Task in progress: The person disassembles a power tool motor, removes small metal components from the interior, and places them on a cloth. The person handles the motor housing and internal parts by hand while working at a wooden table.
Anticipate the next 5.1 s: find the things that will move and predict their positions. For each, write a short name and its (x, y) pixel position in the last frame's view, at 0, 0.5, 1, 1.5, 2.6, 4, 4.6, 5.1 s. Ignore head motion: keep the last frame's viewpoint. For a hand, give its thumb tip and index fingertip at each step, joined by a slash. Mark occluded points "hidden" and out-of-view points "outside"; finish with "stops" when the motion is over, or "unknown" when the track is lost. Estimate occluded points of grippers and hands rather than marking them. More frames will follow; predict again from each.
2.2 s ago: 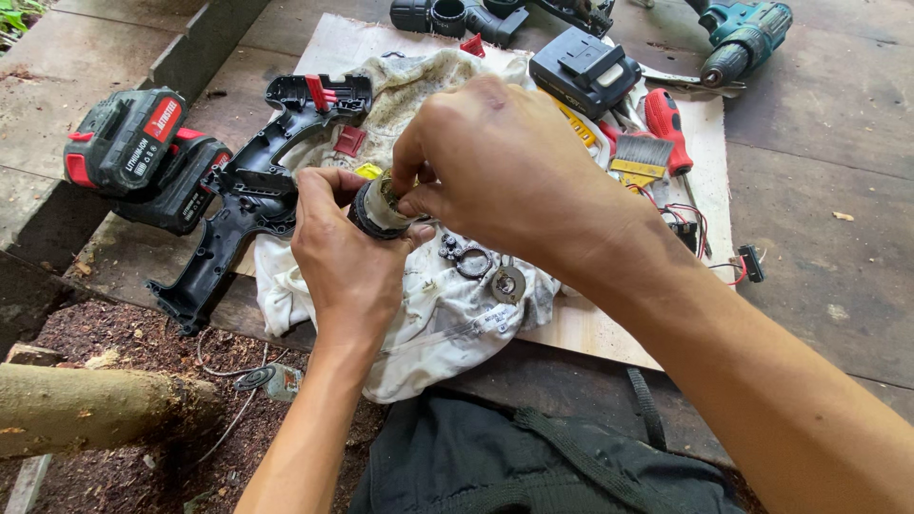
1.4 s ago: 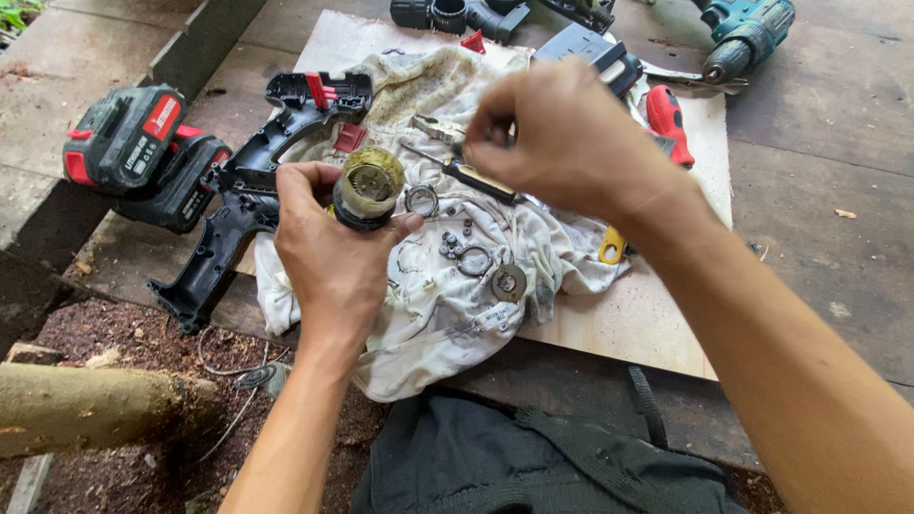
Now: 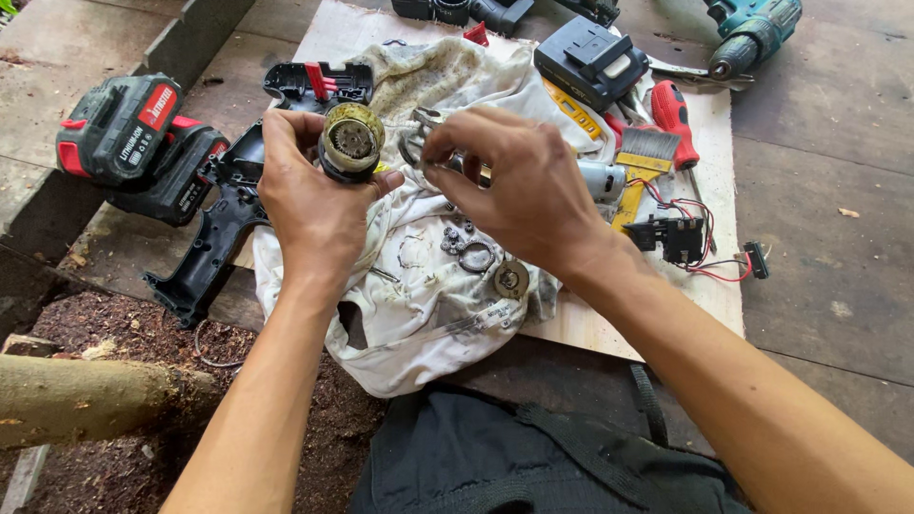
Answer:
greasy cylindrical gearbox housing: (351, 144) (354, 142) (357, 146) (361, 146) (369, 116) (377, 127) (380, 131) (383, 133)
dark metal ring with tabs: (414, 148) (364, 122) (364, 127) (370, 129) (365, 87) (374, 93) (382, 100) (384, 102)
left hand: (402, 167)/(323, 134) (406, 171)/(337, 130) (408, 173)/(341, 131) (410, 174)/(343, 132) (416, 158)/(365, 118) (426, 161)/(366, 128) stops
right hand: (433, 167)/(433, 160) (391, 146)/(393, 130) (396, 162)/(392, 135) (398, 154)/(397, 138) (394, 85)/(382, 62) (397, 106)/(407, 90) (406, 109)/(407, 84) (407, 117)/(408, 97)

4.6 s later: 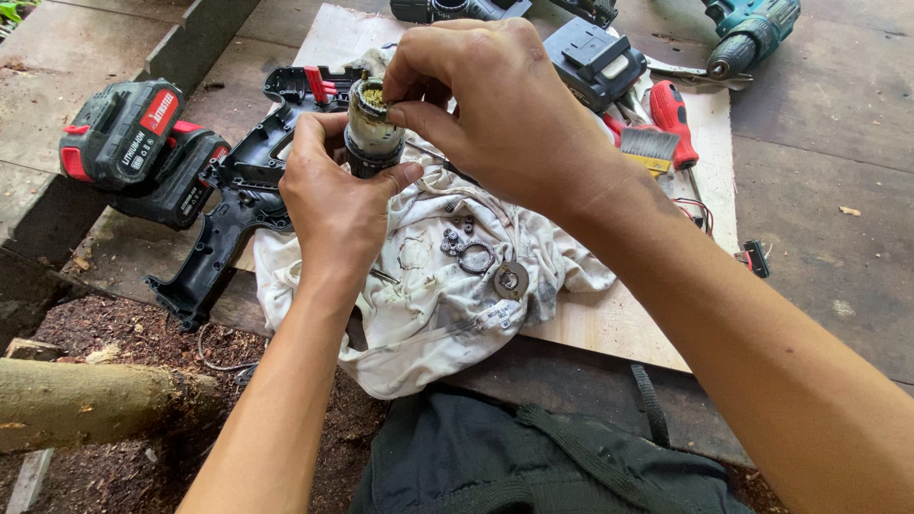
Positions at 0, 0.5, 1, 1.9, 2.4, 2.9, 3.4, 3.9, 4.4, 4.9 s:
dark metal ring with tabs: (374, 100) (376, 102) (375, 110) (374, 125) (372, 113) (377, 117) (379, 122) (376, 125) stops
right hand: (398, 109)/(399, 83) (399, 116)/(400, 96) (384, 111)/(390, 76) (385, 118)/(385, 84) (406, 114)/(401, 92) (434, 104)/(385, 90) (430, 127)/(402, 122) (426, 129)/(390, 131) (424, 117)/(373, 103) (384, 144)/(407, 119)

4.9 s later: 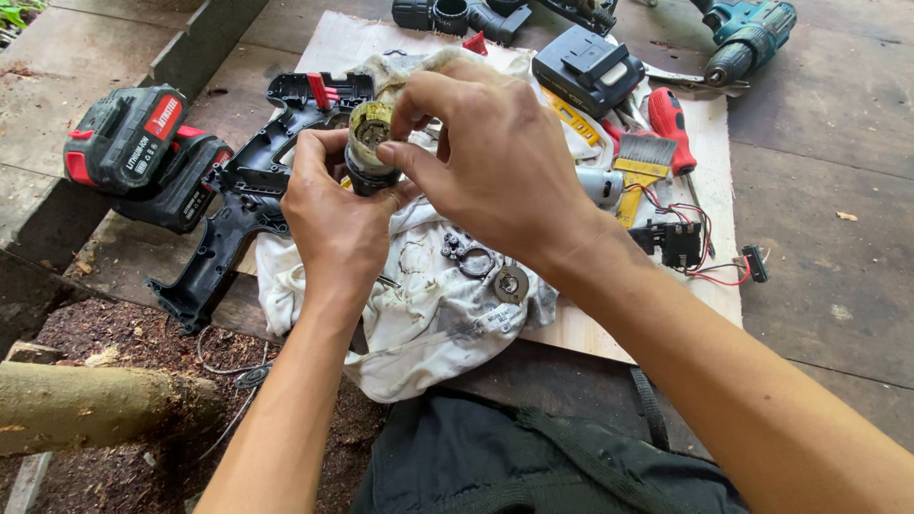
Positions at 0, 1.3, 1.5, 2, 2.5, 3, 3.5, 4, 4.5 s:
greasy cylindrical gearbox housing: (373, 148) (362, 99) (364, 105) (362, 115) (347, 140) (340, 133) (361, 154) stops
dark metal ring with tabs: (373, 134) (355, 80) (356, 85) (355, 98) (347, 130) (337, 122) (360, 144) stops
left hand: (419, 175)/(355, 142) (421, 141)/(361, 111) (421, 150)/(365, 118) (424, 160)/(362, 123) (398, 172)/(341, 128) (394, 172)/(336, 132) (413, 192)/(358, 150) (410, 191)/(352, 150) (411, 193)/(353, 156)
right hand: (384, 152)/(407, 127) (399, 180)/(410, 121) (406, 174)/(403, 118) (397, 195)/(409, 111) (462, 175)/(460, 165) (468, 202)/(463, 195) (489, 193)/(486, 182) (483, 212)/(482, 206) (471, 255)/(474, 222)

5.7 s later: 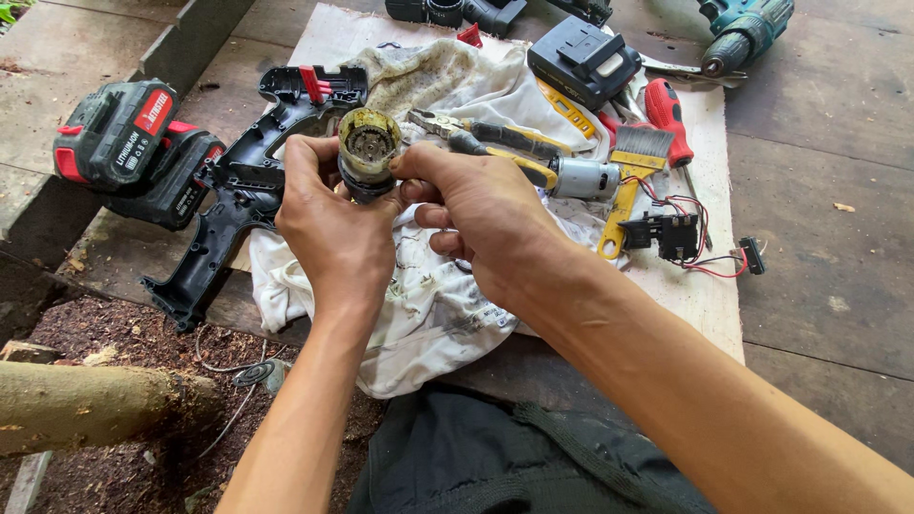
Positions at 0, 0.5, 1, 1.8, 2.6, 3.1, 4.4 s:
dark metal ring with tabs: (370, 143) (377, 143) (430, 73) (417, 205) stops
steel ring: (470, 258) (470, 258) (470, 258) (470, 258) (461, 222) (455, 198) (414, 120)
left hand: (405, 175)/(347, 153) (411, 174)/(352, 151) (421, 183)/(351, 157) (413, 194)/(347, 162) (415, 190)/(347, 159) stops
right hand: (403, 157)/(403, 174) (405, 152)/(409, 171) (469, 103)/(473, 127) (440, 185)/(455, 187) (477, 271)/(489, 260) (466, 191)/(476, 213) (436, 119)/(437, 116)

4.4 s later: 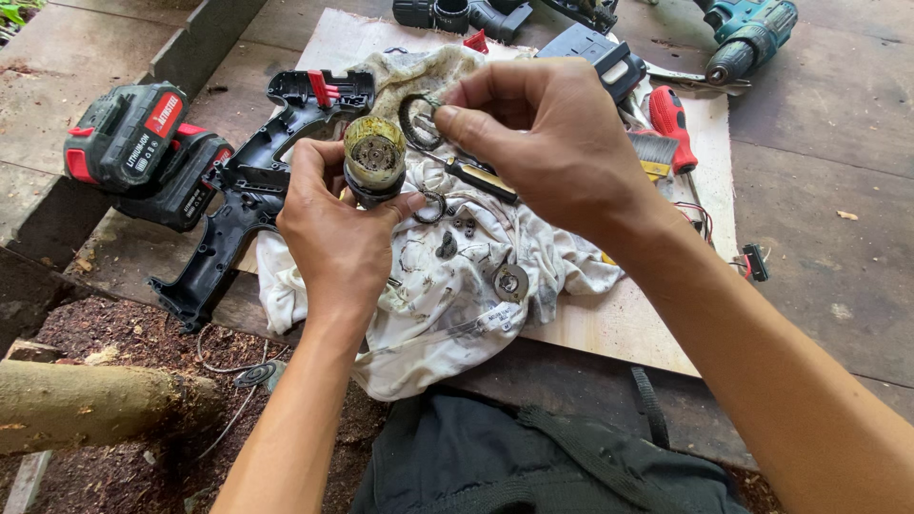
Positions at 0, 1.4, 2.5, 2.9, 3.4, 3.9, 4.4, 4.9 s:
steel ring: (421, 121) (376, 147) (387, 146) (395, 143) (387, 134) (387, 138) (381, 129) (383, 126)
right hand: (443, 120)/(444, 118) (400, 165)/(400, 144) (417, 152)/(413, 150) (421, 154)/(427, 151) (409, 154)/(409, 138) (402, 155)/(410, 137) (398, 142)/(405, 127) (400, 140)/(406, 123)

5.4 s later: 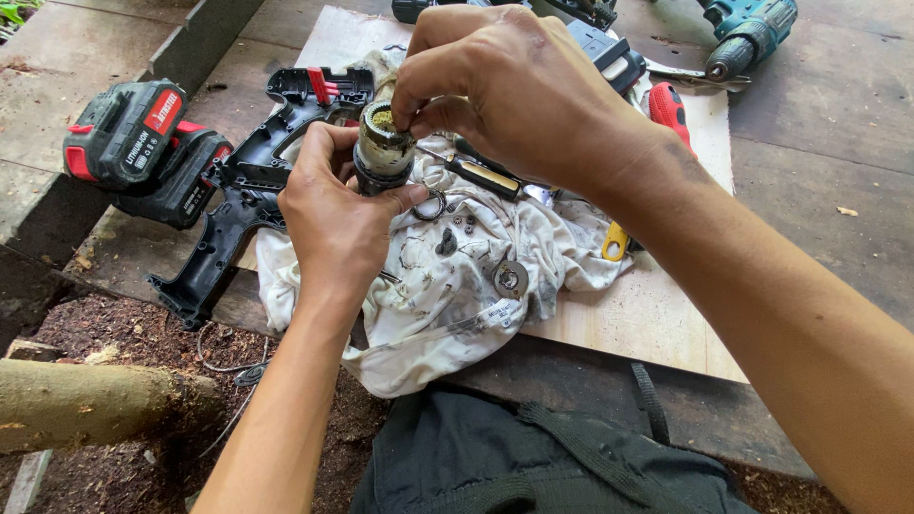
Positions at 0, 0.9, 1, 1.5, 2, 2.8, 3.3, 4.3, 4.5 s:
dark metal ring with tabs: (428, 204) (428, 204) (428, 204) (428, 204) (428, 204) (428, 204) (428, 204) (438, 150) (436, 97)
steel ring: (386, 120) (393, 96) (414, 97) (470, 225) (472, 226) (476, 250) stops
right hand: (413, 128)/(402, 111) (424, 109)/(428, 95) (441, 109)/(442, 97) (485, 230)/(483, 228) (490, 234)/(486, 229) (486, 238)/(480, 233) (458, 193)/(467, 181) (462, 137)/(469, 134) (458, 84)/(469, 78)

